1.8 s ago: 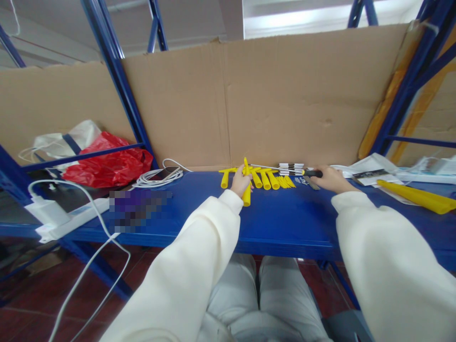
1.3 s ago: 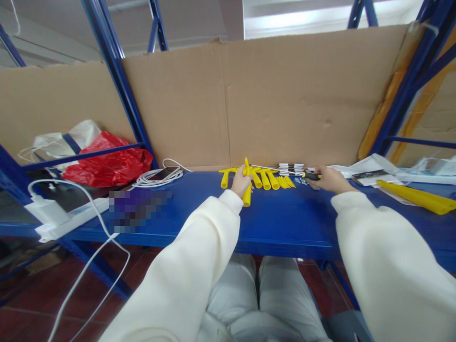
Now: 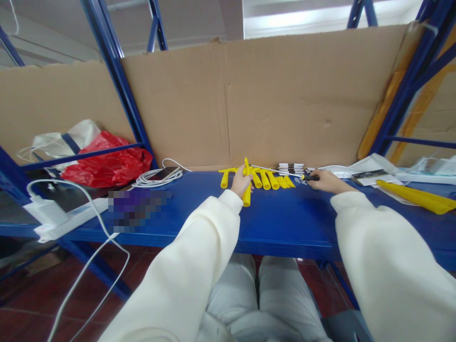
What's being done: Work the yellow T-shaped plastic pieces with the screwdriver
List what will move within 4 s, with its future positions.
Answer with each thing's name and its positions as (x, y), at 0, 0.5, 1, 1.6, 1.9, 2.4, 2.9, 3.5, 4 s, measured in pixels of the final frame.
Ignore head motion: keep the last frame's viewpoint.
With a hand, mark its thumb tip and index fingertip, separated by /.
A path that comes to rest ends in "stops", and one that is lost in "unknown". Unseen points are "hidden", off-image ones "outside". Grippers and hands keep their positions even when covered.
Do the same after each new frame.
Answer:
black and yellow screwdriver: (303, 177) (303, 177) (304, 178) (305, 178) (305, 178) (305, 179) (298, 183) (289, 188) (288, 190)
right hand: (307, 181)/(307, 181) (308, 183)/(309, 181) (308, 183)/(308, 180) (310, 183)/(310, 181) (309, 183)/(312, 180) (311, 184)/(313, 180) (306, 185)/(306, 182) (295, 192)/(294, 189) (289, 192)/(292, 191)

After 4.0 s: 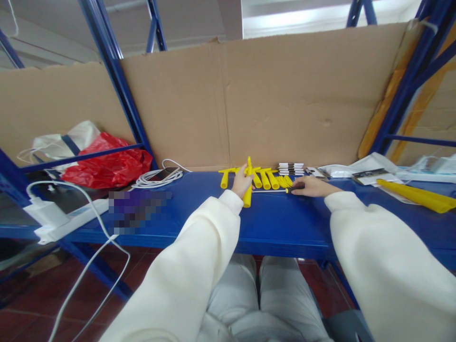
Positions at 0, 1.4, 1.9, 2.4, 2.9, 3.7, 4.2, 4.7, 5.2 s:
yellow T-shaped plastic scraper: (248, 184) (264, 189) (264, 190) (264, 189) (262, 187) stops
left hand: (254, 175)/(246, 162) (276, 186)/(274, 171) (277, 186)/(275, 170) (274, 185)/(274, 170) stops
right hand: (289, 191)/(292, 191) (278, 174)/(276, 175) (280, 175)/(277, 174) (280, 175)/(277, 176) (283, 174)/(281, 174) (306, 179)/(307, 182) (306, 180)/(306, 183) (306, 177)/(308, 184) (304, 177)/(310, 187)

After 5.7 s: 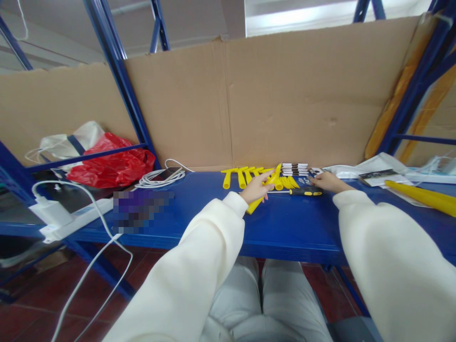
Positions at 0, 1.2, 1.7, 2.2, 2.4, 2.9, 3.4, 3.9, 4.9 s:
yellow T-shaped plastic scraper: (266, 187) (302, 181) (303, 182) (276, 160) (271, 167) (276, 179) stops
left hand: (274, 186)/(275, 170) (307, 172)/(306, 168) (307, 172)/(312, 171) (281, 163)/(283, 144) (272, 169)/(283, 154) (271, 188)/(286, 182) stops
right hand: (309, 178)/(312, 187) (320, 172)/(318, 177) (322, 169)/(321, 174) (302, 179)/(298, 182) (303, 177)/(297, 182) (300, 181)/(298, 186) (302, 179)/(302, 185) (290, 177)/(291, 182) (317, 175)/(317, 176)

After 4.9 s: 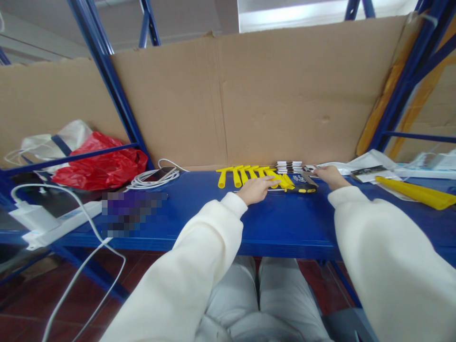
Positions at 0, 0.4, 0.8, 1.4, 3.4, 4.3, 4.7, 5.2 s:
yellow T-shaped plastic scraper: (271, 179) (271, 179) (270, 178) (269, 178) (268, 177) (268, 177) (273, 169) (282, 166)
right hand: (311, 172)/(311, 174) (311, 177)/(314, 176) (299, 177)/(294, 176) (287, 187)/(282, 189) (288, 178)/(287, 181) (269, 176)/(267, 171) (282, 167)/(280, 160) (297, 159)/(300, 154)

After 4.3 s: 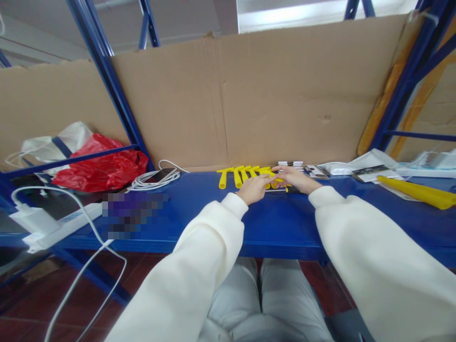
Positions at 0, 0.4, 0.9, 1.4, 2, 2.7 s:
yellow T-shaped plastic scraper: (269, 177) (274, 169) (283, 166) (227, 165) (220, 173) (223, 173)
left hand: (263, 185)/(276, 176) (263, 184)/(276, 175) (266, 183)/(279, 176) (229, 172)/(234, 168) (226, 179)/(225, 177) (229, 180)/(229, 177)
right hand: (270, 176)/(268, 172) (283, 167)/(281, 160) (298, 159)/(300, 153) (295, 164)/(296, 157) (292, 167)/(292, 160) (291, 166)/(291, 161)

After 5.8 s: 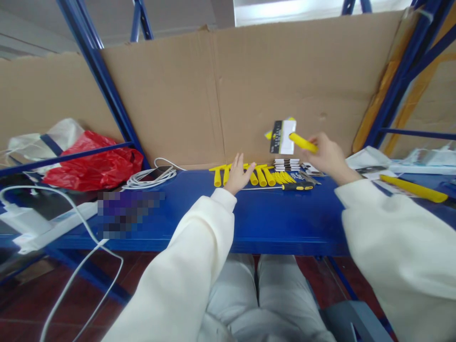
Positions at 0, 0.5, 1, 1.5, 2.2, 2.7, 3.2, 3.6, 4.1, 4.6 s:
yellow T-shaped plastic scraper: (297, 140) (256, 164) (254, 179) (241, 173) (233, 172) (232, 174) (236, 177) stops
black and white packaging card: (283, 137) (259, 162) (252, 169) (249, 167) (248, 167) (263, 163) (270, 164) (290, 154) (312, 154) (314, 167)
left hand: (250, 164)/(245, 154) (251, 158)/(256, 155) (246, 156)/(249, 161) (229, 148)/(239, 157) (226, 158)/(230, 161) (231, 163)/(223, 161) (237, 163)/(230, 158) (238, 165)/(231, 158) stops
right hand: (302, 152)/(307, 143) (260, 172)/(263, 163) (255, 172)/(259, 166) (254, 170)/(258, 172) (255, 165)/(261, 171) (273, 159)/(278, 158) (277, 147)/(284, 157) (303, 142)/(309, 152) (326, 157)/(327, 155) (316, 170)/(311, 168)

